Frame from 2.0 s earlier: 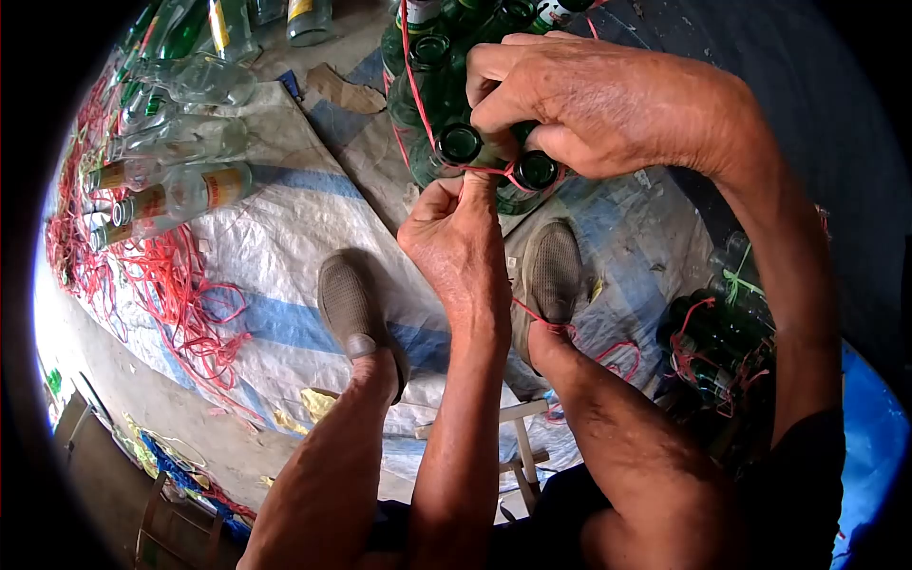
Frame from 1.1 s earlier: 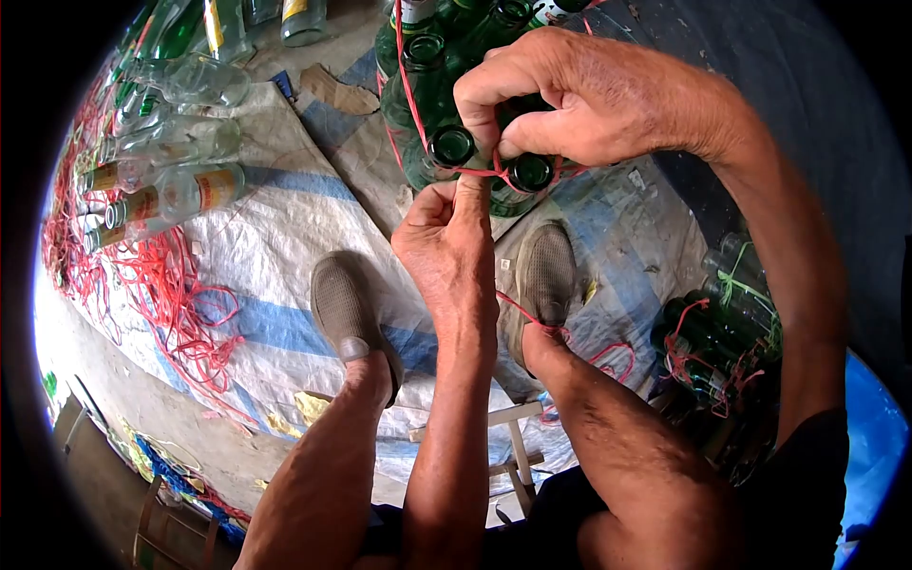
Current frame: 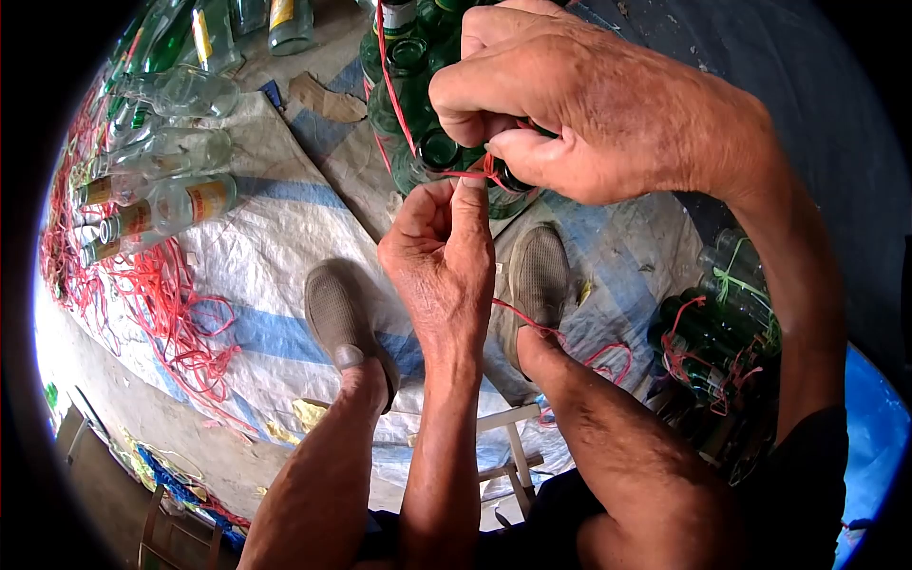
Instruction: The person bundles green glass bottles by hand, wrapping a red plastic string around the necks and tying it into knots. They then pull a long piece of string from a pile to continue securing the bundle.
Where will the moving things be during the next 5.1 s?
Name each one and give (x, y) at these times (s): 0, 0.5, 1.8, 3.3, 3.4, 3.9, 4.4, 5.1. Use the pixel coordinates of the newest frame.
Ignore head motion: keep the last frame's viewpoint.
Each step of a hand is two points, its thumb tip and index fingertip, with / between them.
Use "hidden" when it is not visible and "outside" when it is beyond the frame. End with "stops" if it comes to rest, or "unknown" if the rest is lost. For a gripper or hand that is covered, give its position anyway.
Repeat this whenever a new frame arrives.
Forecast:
bundle of green glass bottles: (435, 85) (435, 85) (435, 85) (487, 87) (486, 85) (520, 66) (518, 63) (484, 72)
red plastic string: (484, 171) (494, 163) (492, 164) (455, 194) (455, 195) (486, 156) (437, 128) (420, 133)
left hand: (472, 175)/(478, 198) (471, 176)/(478, 199) (493, 171)/(501, 182) (453, 213)/(446, 219) (444, 219)/(439, 223) (459, 146)/(435, 154) (414, 129)/(384, 151) (397, 140)/(402, 145)
right hand: (532, 142)/(524, 136) (559, 127)/(569, 112) (548, 63)/(536, 47) (536, 180)/(523, 87) (537, 177)/(524, 86) (540, 190)/(527, 100) (534, 180)/(526, 93) (525, 178)/(521, 88)

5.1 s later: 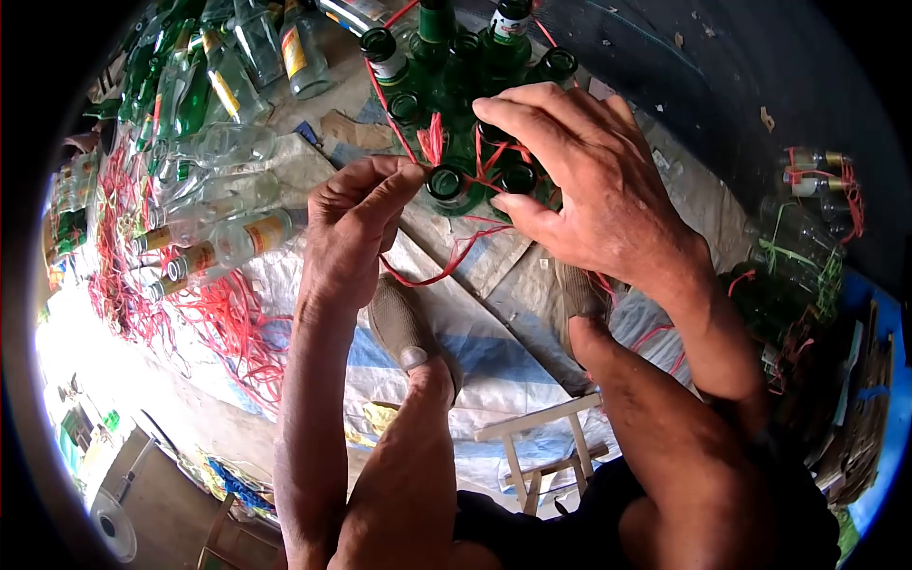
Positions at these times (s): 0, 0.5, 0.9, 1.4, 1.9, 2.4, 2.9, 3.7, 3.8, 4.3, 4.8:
bundle of green glass bottles: (463, 103) (452, 101) (447, 89) (449, 95) (458, 98) stops
left hand: (413, 169)/(419, 172) (411, 177)/(417, 179) (410, 190)/(413, 191) (418, 185)/(416, 186) (420, 157)/(423, 158) (431, 147)/(432, 168) (437, 141)/(444, 148) (435, 143)/(446, 146) (430, 147)/(442, 152) (418, 160)/(423, 162) (392, 149)/(390, 126)
right hand: (525, 183)/(496, 109) (493, 158)/(481, 117) (470, 144)/(463, 146) (465, 152)/(434, 151) (470, 148)/(429, 145) (470, 136)/(456, 132) (497, 137)/(511, 131) (533, 94)/(544, 90) (529, 87)/(539, 83) (531, 91)/(533, 96) (521, 195)/(532, 162)

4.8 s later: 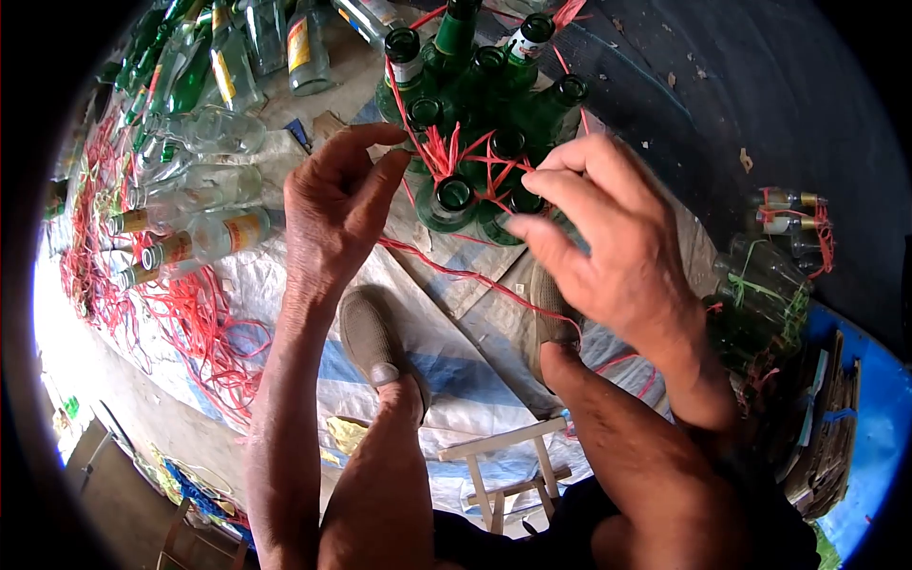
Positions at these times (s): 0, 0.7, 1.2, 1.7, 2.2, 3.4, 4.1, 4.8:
bundle of green glass bottles: (475, 120) (481, 115) (490, 119) (495, 125) (505, 145) (505, 147) (498, 148) (490, 150)
red plastic string: (445, 168) (439, 168) (452, 172) (496, 198) (547, 216) (540, 224) (525, 230) (512, 238)
left hand: (399, 160)/(400, 136) (400, 145)/(402, 107) (401, 151)/(404, 118) (425, 196)/(432, 156) (501, 253)/(499, 208) (499, 264)/(506, 255) (471, 263)/(486, 225) (471, 281)/(484, 266)
right hand: (529, 223)/(545, 193) (504, 223)/(522, 177) (524, 214)/(546, 188) (578, 201)/(583, 166) (631, 185)/(617, 150) (564, 226)/(550, 176) (546, 232)/(547, 176) (550, 234)/(543, 177)

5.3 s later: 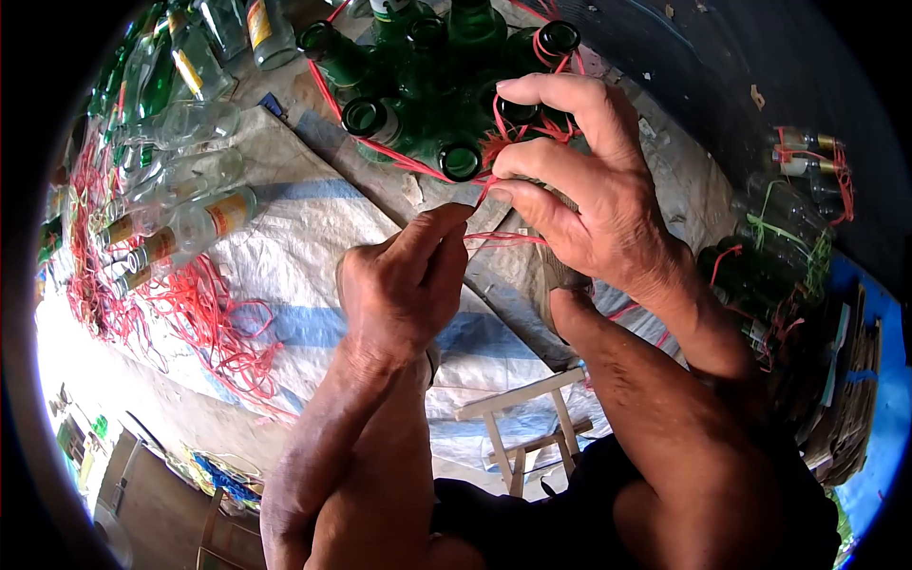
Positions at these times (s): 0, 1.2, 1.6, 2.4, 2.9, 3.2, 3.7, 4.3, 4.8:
red plastic string: (487, 182) (479, 171) (480, 173) (477, 175) (475, 175) (476, 173) (469, 184) (470, 181) (469, 176)
left hand: (455, 233)/(463, 213) (432, 173)/(450, 158) (422, 145)/(425, 135) (401, 176)/(402, 163) (388, 166)/(391, 156) (395, 198)/(397, 184) (390, 242)/(398, 226) (392, 236)/(399, 221) (390, 232)/(399, 213)
right hand: (515, 180)/(510, 160) (515, 167)/(515, 169) (514, 169)/(508, 163) (510, 184)/(499, 138) (508, 190)/(501, 137) (508, 186)/(501, 135) (516, 188)/(499, 139) (514, 191)/(516, 144) (535, 149)/(524, 106)

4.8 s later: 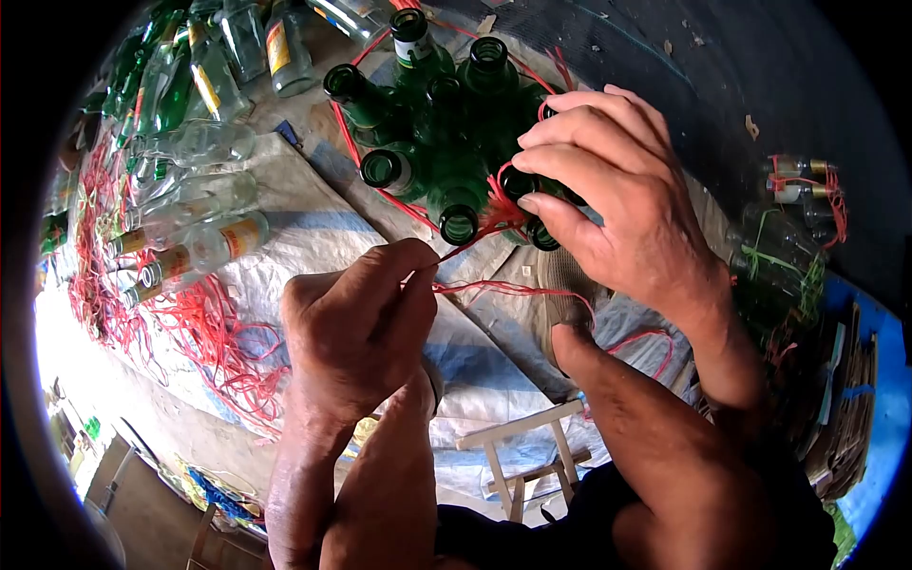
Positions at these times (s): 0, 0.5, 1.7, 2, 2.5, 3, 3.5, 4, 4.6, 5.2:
bundle of green glass bottles: (453, 135) (450, 137) (461, 117) (463, 119) (467, 122) (473, 122) (480, 121) (482, 122) (485, 119) (492, 108)
red plastic string: (487, 228) (482, 225) (494, 183) (498, 187) (502, 184) (500, 183) (495, 185) (496, 185) (505, 183) (518, 172)
left hand: (414, 275)/(424, 260) (417, 265)/(425, 248) (438, 237)/(437, 225) (454, 237)/(451, 223) (463, 239)/(458, 227) (449, 230)/(447, 219) (442, 226)/(442, 216) (442, 223)/(441, 214) (439, 210)/(431, 169) (445, 214)/(448, 156)
right hand: (546, 203)/(538, 165) (545, 197)/(503, 165) (539, 148)/(532, 111) (537, 145)/(537, 109) (542, 139)/(540, 101) (565, 139)/(558, 100) (605, 136)/(573, 114) (587, 152)/(570, 117) (587, 140)/(578, 109) (594, 101)/(574, 76)

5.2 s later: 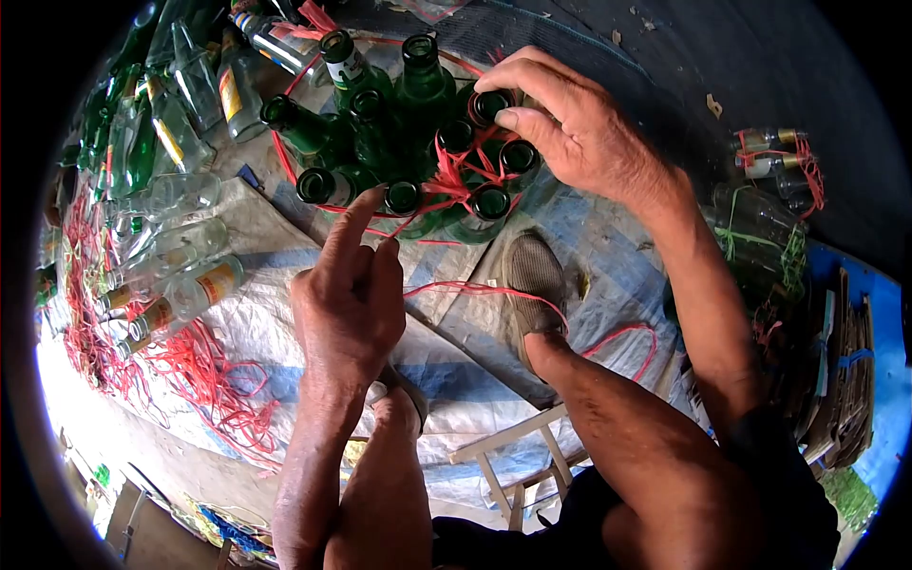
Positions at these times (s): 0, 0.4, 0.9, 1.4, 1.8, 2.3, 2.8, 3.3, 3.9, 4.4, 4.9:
bundle of green glass bottles: (406, 142) (403, 137) (406, 132) (407, 132) (402, 127) (406, 122) (408, 127) stops
red plastic string: (445, 199) (451, 194) (459, 184) (461, 188) (461, 181) (463, 170) (465, 179) (468, 190) (469, 194) (474, 196) (479, 199)
left hand: (381, 250)/(374, 195) (387, 246)/(381, 190) (390, 235)/(391, 182) (394, 236)/(396, 187) (395, 230)/(391, 178) (402, 225)/(402, 176) (399, 229)/(399, 181) (398, 242)/(393, 197) (432, 246)/(430, 248) (444, 227)/(452, 232) (455, 228)/(462, 232)
right hand: (512, 114)/(487, 93) (492, 99)/(479, 73) (482, 74)/(456, 48) (479, 90)/(457, 59) (467, 72)/(462, 46) (457, 62)/(458, 38) (516, 50)/(493, 36) (524, 75)/(517, 62) (507, 133)/(506, 116) (494, 143)/(514, 128) (509, 133)/(522, 134)

